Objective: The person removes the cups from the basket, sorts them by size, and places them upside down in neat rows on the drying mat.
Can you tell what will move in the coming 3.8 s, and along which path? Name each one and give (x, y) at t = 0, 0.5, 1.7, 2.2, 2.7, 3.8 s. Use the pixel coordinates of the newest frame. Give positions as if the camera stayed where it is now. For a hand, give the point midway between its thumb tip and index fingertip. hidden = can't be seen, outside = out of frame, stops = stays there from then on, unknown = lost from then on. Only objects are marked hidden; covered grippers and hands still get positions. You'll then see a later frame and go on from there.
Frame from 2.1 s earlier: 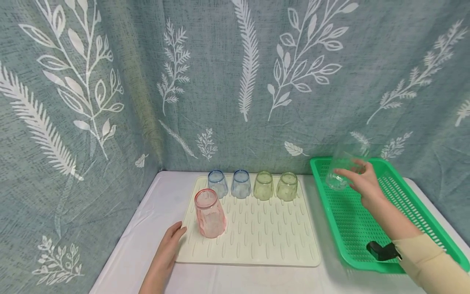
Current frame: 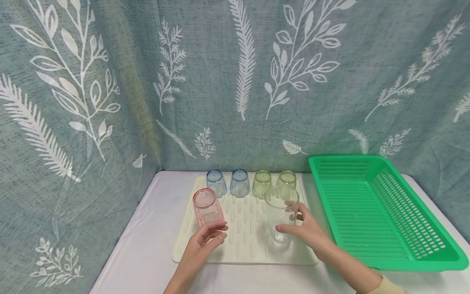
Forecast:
tall clear glass: (281, 214) (266, 222) (264, 215) (264, 210) (264, 208) (255, 212)
left hand: (217, 225) (237, 212) (232, 207) (229, 208) (229, 209) (169, 211)
right hand: (270, 214) (260, 220) (271, 200) (268, 204) (269, 202) (250, 201)

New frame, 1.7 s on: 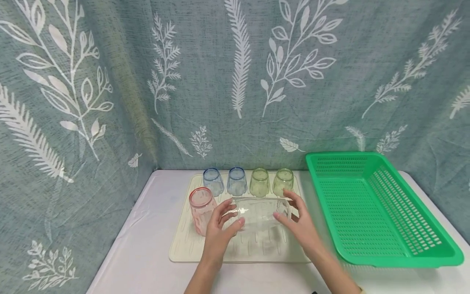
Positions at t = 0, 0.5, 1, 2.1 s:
left hand: (229, 206) (226, 207) (225, 208) (165, 210)
right hand: (268, 199) (265, 202) (266, 201) (247, 199)

